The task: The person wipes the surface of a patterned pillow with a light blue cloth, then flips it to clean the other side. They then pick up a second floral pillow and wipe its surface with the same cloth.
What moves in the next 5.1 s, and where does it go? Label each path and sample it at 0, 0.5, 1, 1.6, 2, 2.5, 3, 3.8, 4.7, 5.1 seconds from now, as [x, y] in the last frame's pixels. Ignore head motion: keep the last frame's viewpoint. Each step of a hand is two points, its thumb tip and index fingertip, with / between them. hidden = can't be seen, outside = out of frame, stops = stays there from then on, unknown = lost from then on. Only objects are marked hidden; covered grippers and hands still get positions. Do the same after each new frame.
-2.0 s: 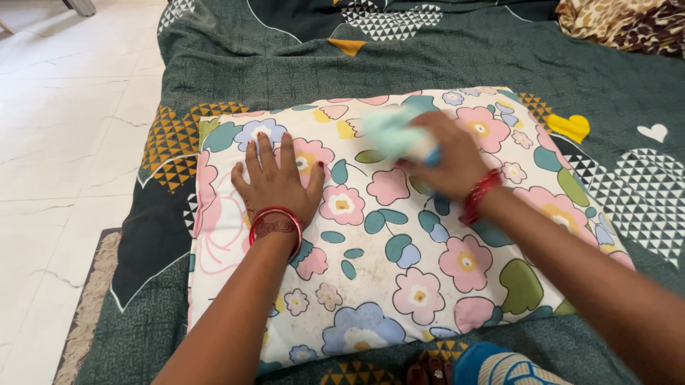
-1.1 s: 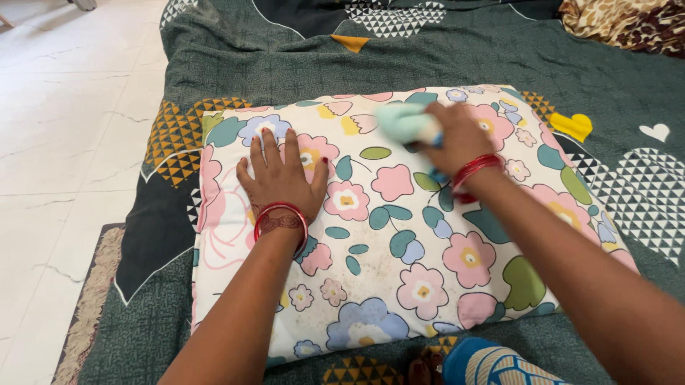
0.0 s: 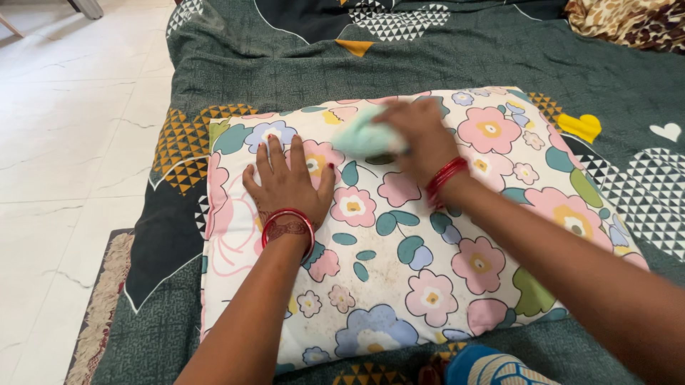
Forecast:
light blue cloth: [366, 135] [450, 83] [426, 115] [399, 121] [374, 98] [470, 101] [427, 109] [457, 98] [359, 145] [460, 122]
right hand: [400, 156]/[378, 124] [457, 105]/[466, 75] [455, 138]/[431, 116] [423, 137]/[398, 122] [390, 129]/[381, 99] [492, 112]/[474, 97] [453, 131]/[435, 112] [480, 115]/[464, 93] [379, 161]/[364, 138] [484, 127]/[468, 115]

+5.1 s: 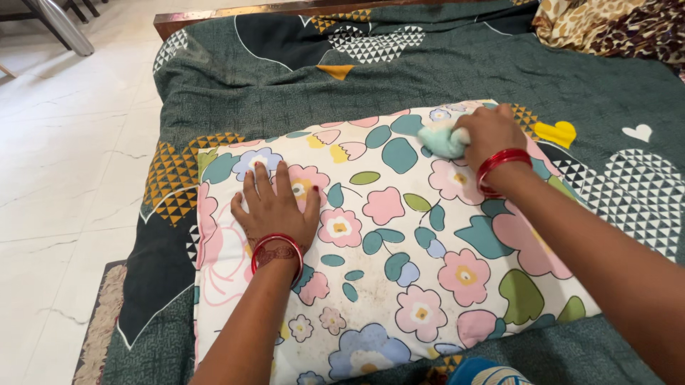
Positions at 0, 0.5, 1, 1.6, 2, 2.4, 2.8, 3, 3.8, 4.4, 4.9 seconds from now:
light blue cloth: [444, 140] [388, 220] [287, 187] [272, 161] [264, 216] [269, 191] [268, 265] [267, 254] [248, 191] [248, 229] [260, 233]
left hand: [312, 191]/[278, 164] [308, 192]/[274, 164] [264, 201]/[238, 177] [248, 203]/[226, 179] [252, 217]/[225, 182] [240, 205]/[224, 182] [240, 204]/[221, 182] [227, 204]/[207, 211] [203, 223]/[215, 243] [205, 224]/[220, 245] [206, 222]/[221, 245]
right hand: [467, 145]/[452, 133] [424, 215]/[391, 222] [305, 209]/[290, 178] [292, 170]/[278, 148] [283, 226]/[263, 200] [289, 210]/[274, 192] [297, 289]/[267, 273] [300, 266]/[268, 256] [269, 202]/[247, 179] [265, 238]/[241, 217] [279, 253]/[255, 226]

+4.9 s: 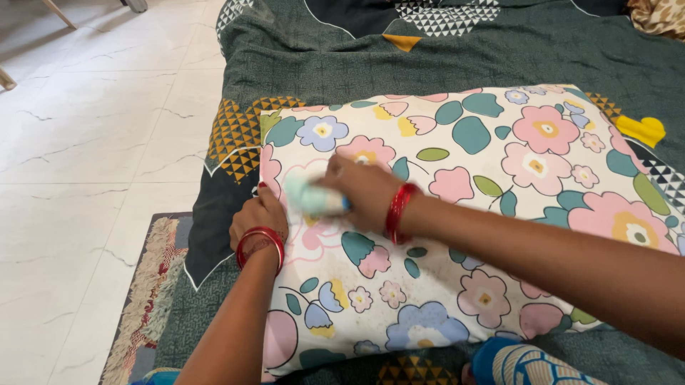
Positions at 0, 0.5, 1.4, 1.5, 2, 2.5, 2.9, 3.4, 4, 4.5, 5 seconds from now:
light blue cloth: [316, 198] [315, 162] [333, 149] [335, 141] [303, 115] [319, 142] [298, 131] [308, 159] [308, 173] [315, 135] [329, 199]
left hand: [261, 184]/[270, 208] [261, 176]/[263, 197] [371, 187]/[344, 138] [357, 175]/[352, 134] [315, 137]/[321, 114] [315, 174]/[328, 132] [305, 156]/[311, 129] [310, 182]/[318, 142] [313, 201]/[319, 171] [312, 154]/[323, 113] [337, 224]/[341, 192]
right hand: [333, 219]/[311, 190] [327, 179]/[328, 137] [360, 155]/[370, 151] [376, 145]/[378, 139] [371, 155]/[359, 132] [373, 161]/[366, 133] [368, 159]/[364, 133] [366, 161]/[362, 136] [374, 163]/[371, 138] stops

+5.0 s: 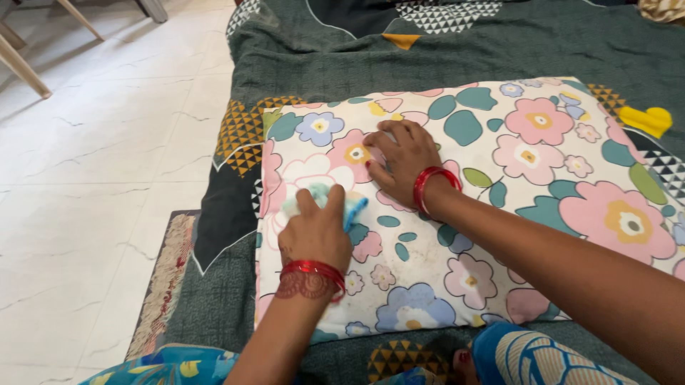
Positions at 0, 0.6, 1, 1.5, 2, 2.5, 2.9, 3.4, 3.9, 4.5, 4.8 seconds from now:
light blue cloth: [324, 205] [310, 128] [335, 203] [320, 124] [328, 195] [301, 127] [323, 189] [318, 142] [332, 214] [304, 120] [333, 158]
left hand: [332, 229]/[336, 199] [313, 143]/[310, 111] [346, 231]/[331, 191] [319, 145]/[315, 108] [342, 220]/[323, 185] [306, 141]/[305, 110] [318, 208]/[316, 176] [317, 160]/[316, 127] [340, 240]/[333, 206] [303, 133]/[298, 108] [330, 171]/[324, 139]

